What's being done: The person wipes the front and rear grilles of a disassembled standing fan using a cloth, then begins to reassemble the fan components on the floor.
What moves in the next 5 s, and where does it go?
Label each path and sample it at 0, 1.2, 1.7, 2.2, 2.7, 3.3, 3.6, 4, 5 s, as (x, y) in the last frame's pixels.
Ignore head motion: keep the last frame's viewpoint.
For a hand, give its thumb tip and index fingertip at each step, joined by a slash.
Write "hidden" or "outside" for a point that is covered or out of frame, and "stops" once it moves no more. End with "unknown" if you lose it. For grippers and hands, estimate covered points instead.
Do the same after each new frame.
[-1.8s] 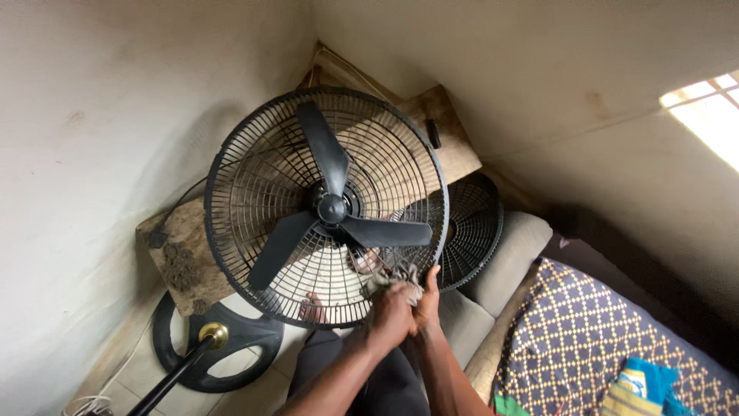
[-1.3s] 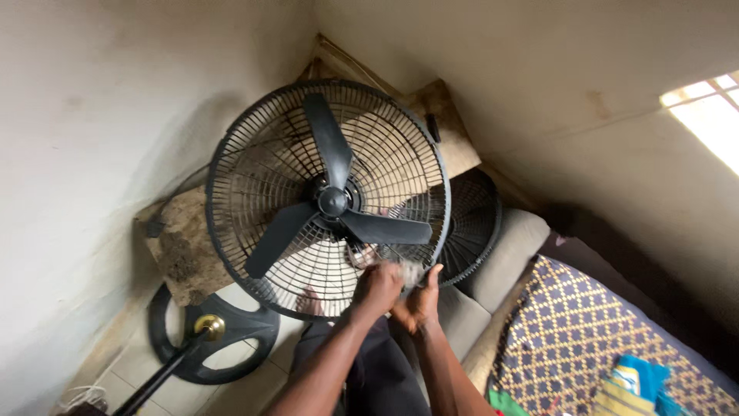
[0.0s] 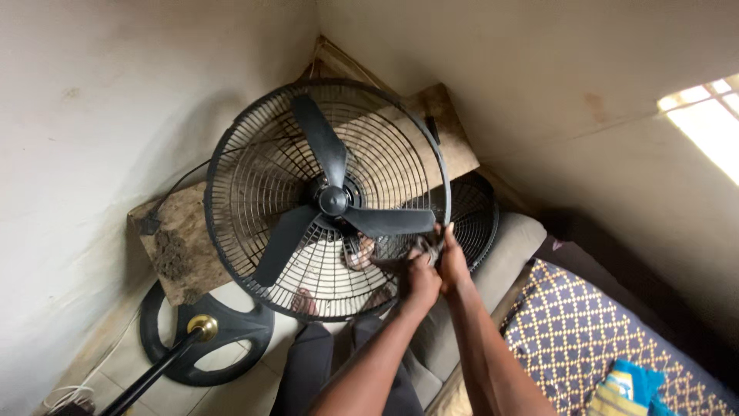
black fan head with rear grille and three blades: (333, 201) (336, 211) (333, 207) (341, 199) (342, 207) (343, 209) (346, 204) (343, 202) (322, 162)
crumpled grey cloth: (424, 251) (386, 297) (386, 279) (361, 277) (318, 302) (336, 307) (337, 303) (328, 296) (344, 270)
left hand: (429, 267)/(430, 257) (375, 299)/(374, 297) (381, 278)/(385, 279) (357, 278)/(357, 271) (324, 312)/(327, 293) (341, 321)/(343, 319) (342, 313)/(346, 312) (347, 326)/(346, 306) (357, 294)/(360, 272)
right hand: (453, 225)/(427, 226) (451, 242)/(416, 242) (451, 258)/(412, 255) (457, 252)/(416, 242) (458, 251)/(418, 242) (459, 253)/(422, 244) (461, 251)/(422, 244) (459, 253)/(421, 248) (418, 253)/(378, 236)

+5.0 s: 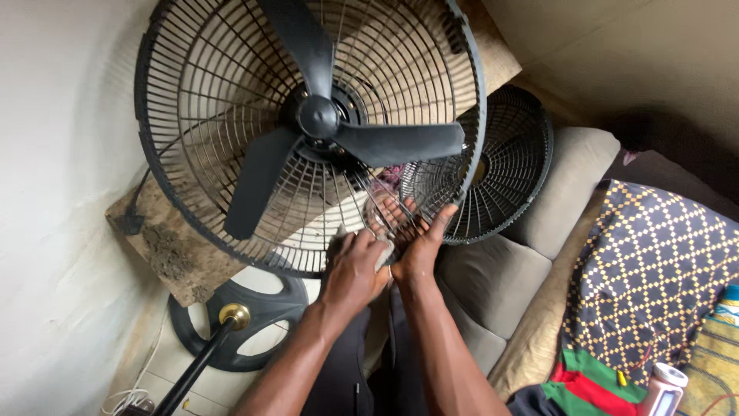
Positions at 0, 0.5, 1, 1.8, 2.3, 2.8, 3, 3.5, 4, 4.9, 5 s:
black fan head with rear grille and three blades: (318, 118) (344, 122) (322, 144) (328, 141) (319, 119) (315, 122) (307, 123) (294, 124) (300, 105) (315, 102) (320, 100)
crumpled grey cloth: (367, 246) (362, 238) (366, 246) (401, 247) (386, 218) (417, 214) (428, 206) (412, 189) (392, 212) (323, 150) (331, 162)
left hand: (388, 272)/(386, 245) (370, 257)/(378, 246) (379, 259)/(385, 253) (407, 248)/(416, 240) (421, 221)/(419, 217) (428, 222)/(433, 220) (433, 203)/(428, 207) (428, 184)/(425, 177) (410, 215)/(414, 204) (329, 188)/(329, 164) (341, 193)/(345, 172)
right hand: (455, 211)/(401, 198) (459, 211)/(403, 192) (457, 207)/(405, 192) (459, 218)/(410, 207) (463, 204)/(418, 193) (452, 206)/(412, 217) (436, 208)/(419, 200) (436, 202)/(413, 196) (454, 190)/(413, 185) (460, 182)/(415, 169) (465, 182)/(417, 170)

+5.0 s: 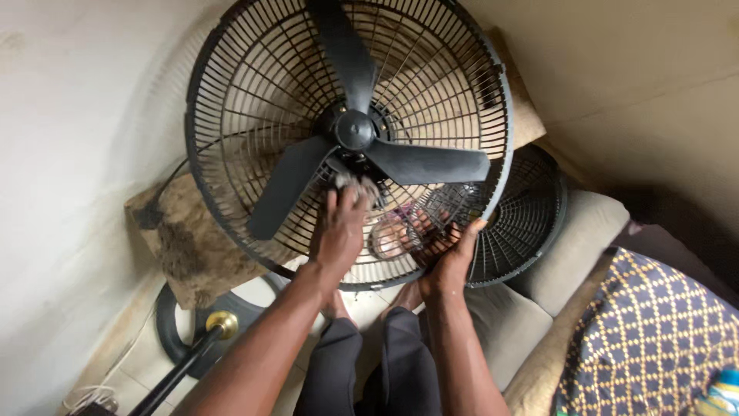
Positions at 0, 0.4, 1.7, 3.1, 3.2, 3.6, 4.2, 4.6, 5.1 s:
black fan head with rear grille and three blades: (353, 131) (346, 132) (327, 141) (339, 140) (342, 150) (339, 144) (336, 134) (337, 140) (336, 144)
crumpled grey cloth: (354, 188) (355, 189) (397, 238) (363, 256) (379, 269) (394, 280) (411, 263) (421, 248) (416, 251)
left hand: (359, 219)/(366, 200) (364, 209)/(365, 193) (389, 250)/(403, 242) (382, 280)/(394, 285) (384, 287)/(383, 290) (380, 296)/(367, 298) (413, 270)/(412, 271) (422, 245)/(429, 247) (440, 257)/(435, 250)
right hand: (483, 224)/(436, 207) (482, 220)/(437, 205) (480, 217)/(425, 211) (470, 217)/(425, 215) (474, 213)/(427, 211) (499, 221)/(453, 199) (492, 219)/(432, 208) (490, 217)/(449, 201) (493, 213)/(452, 197)

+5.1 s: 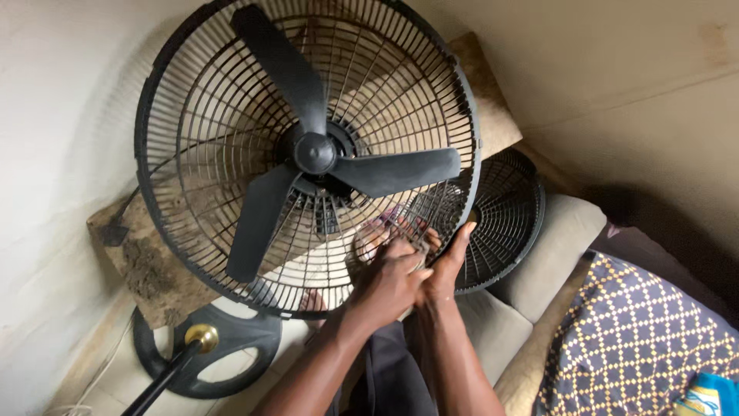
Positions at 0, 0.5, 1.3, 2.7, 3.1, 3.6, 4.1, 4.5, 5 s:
crumpled grey cloth: (398, 261) (408, 268) (415, 253) (429, 238) (451, 252) (426, 222) (449, 240) (428, 220) (437, 214)
left hand: (423, 267)/(418, 259) (402, 276)/(401, 270) (412, 268)/(415, 245) (429, 243)/(434, 246) (446, 249)/(434, 253) (428, 218)/(430, 217) (445, 244)/(450, 242) (447, 225)/(442, 217) (441, 226)/(444, 228)
right hand: (474, 223)/(433, 206) (466, 232)/(420, 215) (472, 230)/(427, 209) (463, 239)/(423, 234) (465, 234)/(424, 226) (466, 240)/(428, 225) (463, 233)/(435, 228) (477, 228)/(431, 219) (470, 242)/(440, 221)

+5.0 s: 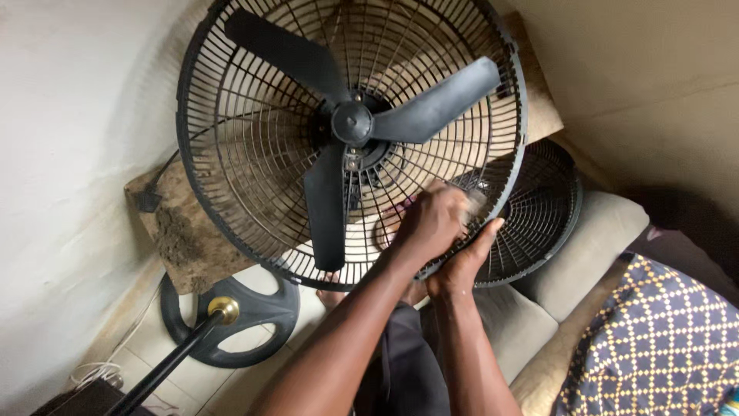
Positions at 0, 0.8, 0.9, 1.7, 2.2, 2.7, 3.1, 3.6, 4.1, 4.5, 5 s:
black fan head with rear grille and three blades: (351, 124) (344, 134) (347, 134) (344, 133) (355, 139) (349, 135) (359, 141) (358, 143) (350, 147) (353, 156) (355, 165)
crumpled grey cloth: (466, 205) (425, 244) (432, 245) (447, 263) (460, 270) (446, 242) (449, 238) (442, 224) (447, 238) (453, 239) (461, 250)
left hand: (470, 218)/(472, 220) (424, 242)/(420, 235) (428, 243)/(427, 240) (442, 267)/(451, 267) (448, 257)/(450, 246) (456, 250)/(459, 249) (448, 239)/(451, 238) (448, 227)/(453, 225) (444, 244)/(442, 243) (450, 243)/(449, 248) (462, 255)/(466, 251)
right hand: (498, 237)/(468, 213) (511, 189)/(461, 189) (516, 202)/(459, 194) (520, 207)/(468, 204) (525, 208)/(471, 198) (521, 213)/(470, 202) (523, 216)/(478, 203) (527, 213)/(486, 218) (508, 224)/(465, 209) (508, 234)/(471, 216) (509, 231)/(471, 216)

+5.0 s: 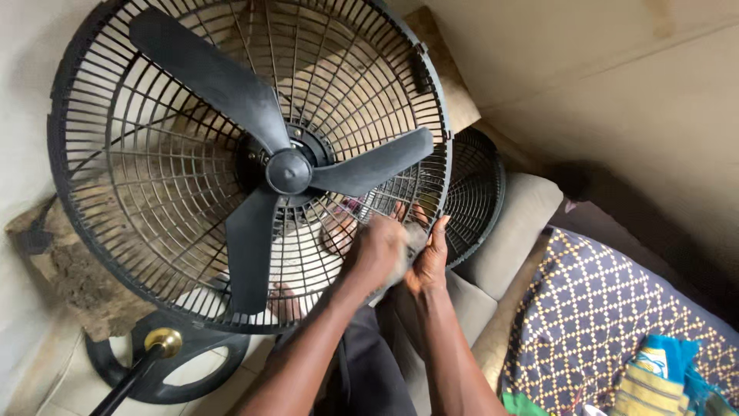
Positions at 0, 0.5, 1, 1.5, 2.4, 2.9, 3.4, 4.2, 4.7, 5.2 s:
black fan head with rear grille and three blades: (288, 171) (310, 181) (302, 185) (302, 195) (302, 184) (300, 190) (303, 193) (298, 186) (305, 175) (299, 184)
crumpled grey cloth: (408, 243) (425, 244) (413, 228) (411, 223) (421, 216) (415, 211) (432, 218) (440, 211) (410, 186) (471, 233)
left hand: (409, 248)/(413, 243) (415, 249)/(418, 249) (423, 240)/(424, 239) (411, 225)/(412, 222) (425, 211)/(418, 225) (411, 214)/(415, 216) (432, 227)/(427, 213) (433, 212)/(431, 207) (418, 194)/(416, 193) (457, 234)/(458, 230)

